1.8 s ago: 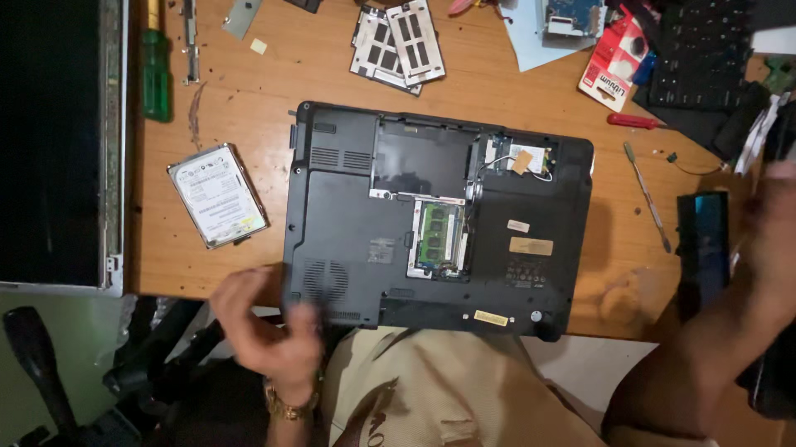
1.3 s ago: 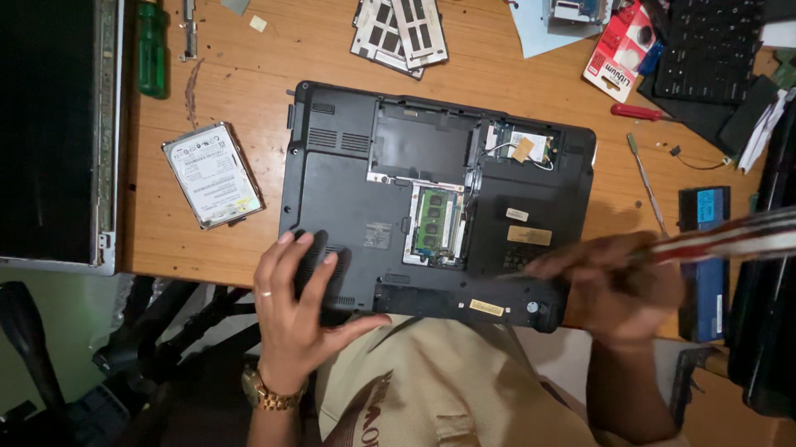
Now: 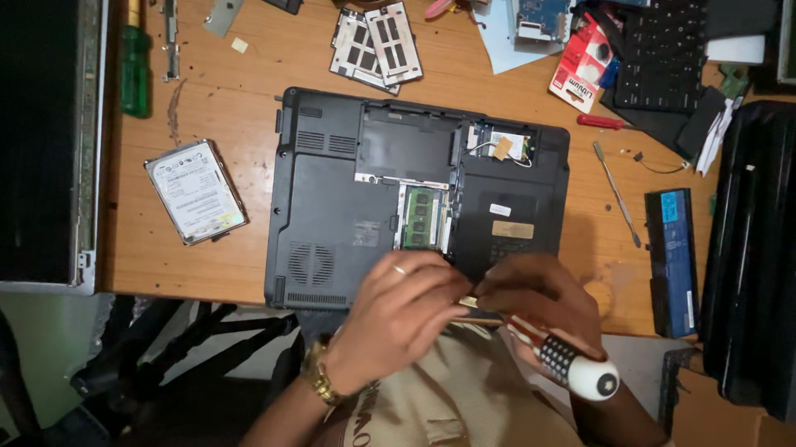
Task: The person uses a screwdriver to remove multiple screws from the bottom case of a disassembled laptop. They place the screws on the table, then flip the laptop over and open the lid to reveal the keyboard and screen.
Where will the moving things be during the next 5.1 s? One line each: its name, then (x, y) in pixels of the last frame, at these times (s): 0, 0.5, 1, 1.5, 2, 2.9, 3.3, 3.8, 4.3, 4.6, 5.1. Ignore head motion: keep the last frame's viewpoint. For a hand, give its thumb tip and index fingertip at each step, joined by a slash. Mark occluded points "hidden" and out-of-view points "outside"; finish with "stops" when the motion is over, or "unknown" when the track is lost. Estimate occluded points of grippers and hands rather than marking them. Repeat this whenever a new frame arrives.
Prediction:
screwdriver with stars-and-stripes handle: (547, 349) (535, 370) (508, 301) (488, 246) (504, 265) (512, 307) (536, 281) (651, 244) (689, 245) (623, 260) (611, 256)
silver hard drive with white label: (195, 191) (195, 191) (195, 191) (195, 191) (195, 191) (195, 191) (195, 191) (195, 191) (195, 191) (195, 191) (172, 170)
left hand: (451, 303)/(460, 286) (453, 308)/(473, 292) (456, 283)/(440, 278) (458, 268)/(451, 253) (468, 277)/(458, 261) (461, 291)/(450, 279) (448, 277)/(445, 266) (415, 287)/(414, 261) (241, 228)/(237, 218) (205, 171)/(193, 171) (213, 162)/(159, 128)
right hand: (497, 319)/(489, 300) (495, 404)/(508, 340) (476, 308)/(476, 279) (468, 277)/(465, 259) (481, 271)/(472, 264) (475, 293)/(491, 281) (478, 281)/(482, 265) (551, 251)/(562, 240) (574, 234)/(584, 241) (524, 253)/(536, 251) (522, 252)/(533, 246)

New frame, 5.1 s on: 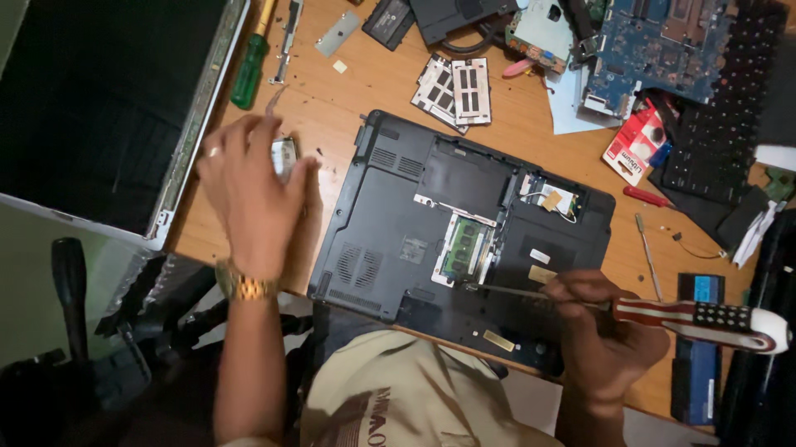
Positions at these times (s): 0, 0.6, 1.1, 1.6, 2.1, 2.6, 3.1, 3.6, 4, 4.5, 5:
screwdriver with stars-and-stripes handle: (649, 313) (631, 311) (608, 335) (535, 342) (664, 342) (730, 406) (663, 436) (670, 379) (664, 370) (699, 410) (665, 375)
silver hard drive with white label: (276, 161) (250, 179) (251, 178) (261, 198) (270, 209) stops
left hand: (307, 163)/(276, 126) (286, 187)/(270, 167) (287, 199)/(239, 167) (282, 218)/(244, 186) (298, 240)/(277, 221) (400, 243)/(394, 227) (539, 320)/(546, 316) (567, 340)/(584, 343) (560, 339)/(572, 334) (558, 342)/(578, 343) (568, 347)/(563, 335)
right hand: (563, 296)/(575, 292) (549, 298)/(560, 299) (534, 308)/(544, 305) (493, 325)/(470, 315) (582, 306)/(605, 304) (691, 403)/(663, 370) (600, 402)/(584, 377) (618, 358)/(617, 345) (684, 358)/(658, 321) outside/(681, 397) (670, 404)/(623, 369)

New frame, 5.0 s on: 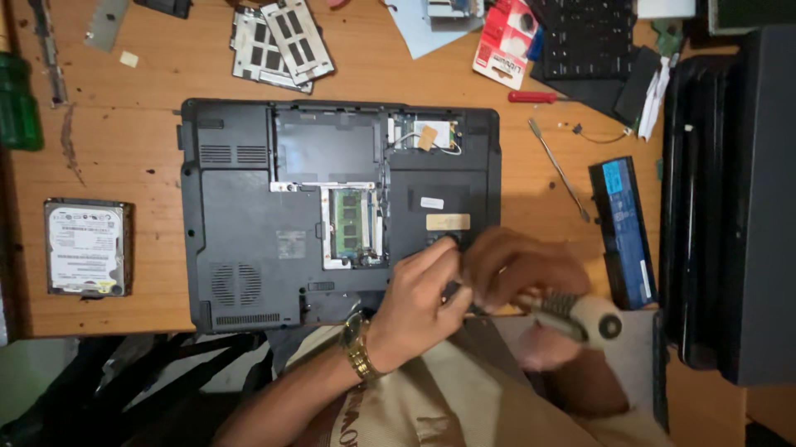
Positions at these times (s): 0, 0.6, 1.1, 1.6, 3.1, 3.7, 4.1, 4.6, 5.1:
screwdriver with stars-and-stripes handle: (547, 307) (551, 334) (565, 335) (639, 293) (591, 274) (497, 222) (477, 179) (449, 218) (447, 193)
left hand: (468, 283)/(457, 275) (480, 289)/(472, 284) (479, 294)/(478, 287) (476, 310)/(444, 278) (120, 165)/(111, 166) (310, 228)/(306, 207) (364, 219)/(378, 199) (368, 223)/(380, 211) (384, 211)/(367, 213)
right hand: (548, 344)/(509, 306) (497, 323)/(494, 293) (517, 317)/(495, 299) (545, 278)/(554, 249) (498, 245)/(491, 235) (446, 220)/(418, 214) (413, 200)/(416, 188) (432, 236)/(495, 187) (400, 210)/(397, 188)

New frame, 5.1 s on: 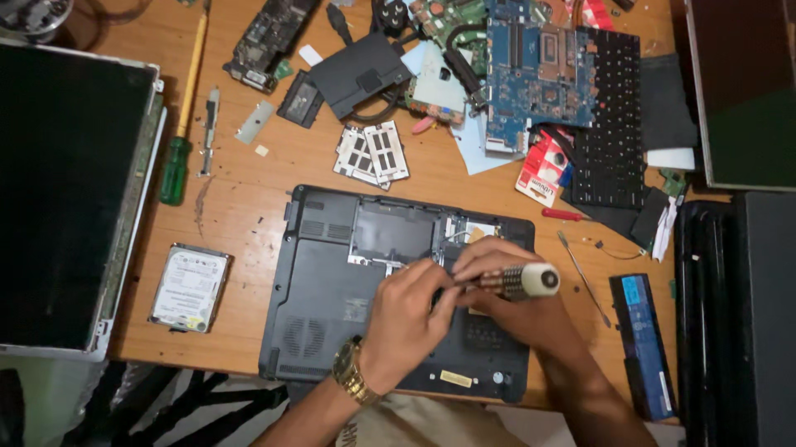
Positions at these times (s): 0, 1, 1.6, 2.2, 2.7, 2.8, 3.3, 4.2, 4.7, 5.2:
screwdriver with stars-and-stripes handle: (500, 282) (487, 265) (501, 273) (499, 253) (616, 273) (642, 255) (589, 238) (517, 234) (431, 249) (392, 227)
left hand: (455, 290)/(443, 289) (460, 283)/(454, 271) (461, 290)/(469, 268) (447, 277)/(428, 272) (432, 296)/(433, 291) (398, 284)/(404, 283) (229, 219)/(230, 219) (241, 237)/(238, 238) (337, 266)/(332, 255) (379, 254)/(359, 247)
right hand: (464, 293)/(465, 275) (471, 274)/(466, 258) (470, 283)/(475, 261) (488, 269)/(482, 260) (543, 272)/(545, 274) (568, 260)/(575, 261) (533, 258)/(538, 259) (469, 260)/(477, 254) (407, 263)/(404, 252) (372, 265)/(377, 218)

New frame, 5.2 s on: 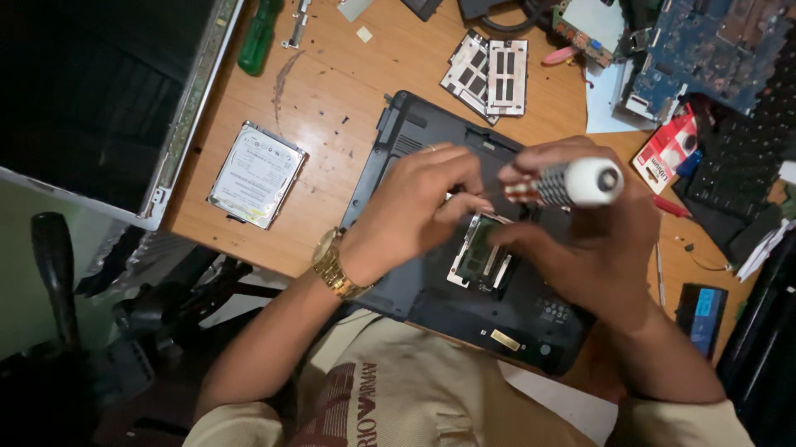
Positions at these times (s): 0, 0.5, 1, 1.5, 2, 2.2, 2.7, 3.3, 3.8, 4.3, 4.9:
screwdriver with stars-and-stripes handle: (541, 189) (524, 213) (525, 196) (520, 203) (560, 202) (614, 209) (739, 261) outside outside outside outside
left hand: (483, 207)/(466, 193) (484, 219)/(482, 200) (484, 222)/(482, 200) (482, 223)/(472, 205) (464, 200)/(450, 186) (464, 218)/(467, 190) (359, 141)/(355, 136) (352, 156)/(345, 160) (500, 299)/(497, 288) (518, 318)/(515, 307) (565, 395)/(576, 382)
right hand: (495, 225)/(525, 170) (509, 211)/(509, 178) (497, 209)/(509, 199) (490, 224)/(497, 202) (515, 213)/(514, 203) (535, 214)/(537, 204) (730, 250)/(731, 270) (724, 394)/(717, 389) (649, 431)/(653, 412) outside/(610, 438) (571, 440)/(576, 431)

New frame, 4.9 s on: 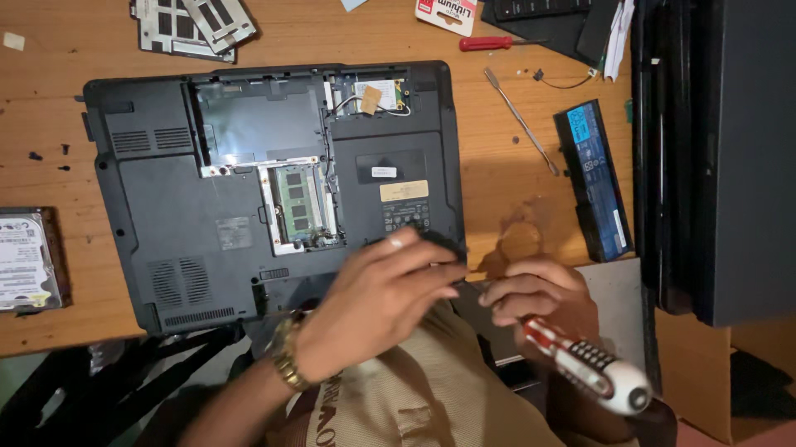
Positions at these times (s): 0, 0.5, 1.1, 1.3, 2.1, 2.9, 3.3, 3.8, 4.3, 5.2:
screwdriver with stars-and-stripes handle: (566, 354) (585, 361) (569, 337) (592, 357) (562, 351) (580, 344) (590, 329) (678, 304) (688, 293) (586, 300)
left hand: (454, 298)/(461, 279) (464, 314)/(492, 302) (487, 310)/(491, 307) (499, 312)/(488, 304) (493, 308)/(484, 296) (496, 316)/(502, 295) (495, 328)/(484, 278) (450, 320)/(441, 271) (249, 233)/(249, 231) (55, 209)/(43, 196)
right hand: (497, 323)/(501, 310) (561, 352)/(581, 327) (527, 323)/(527, 308) (503, 327)/(526, 299) (498, 322)/(523, 303) (520, 323)/(523, 298) (518, 313)/(502, 285) (570, 292)/(580, 279) (583, 269)/(601, 254) (524, 267)/(522, 269)

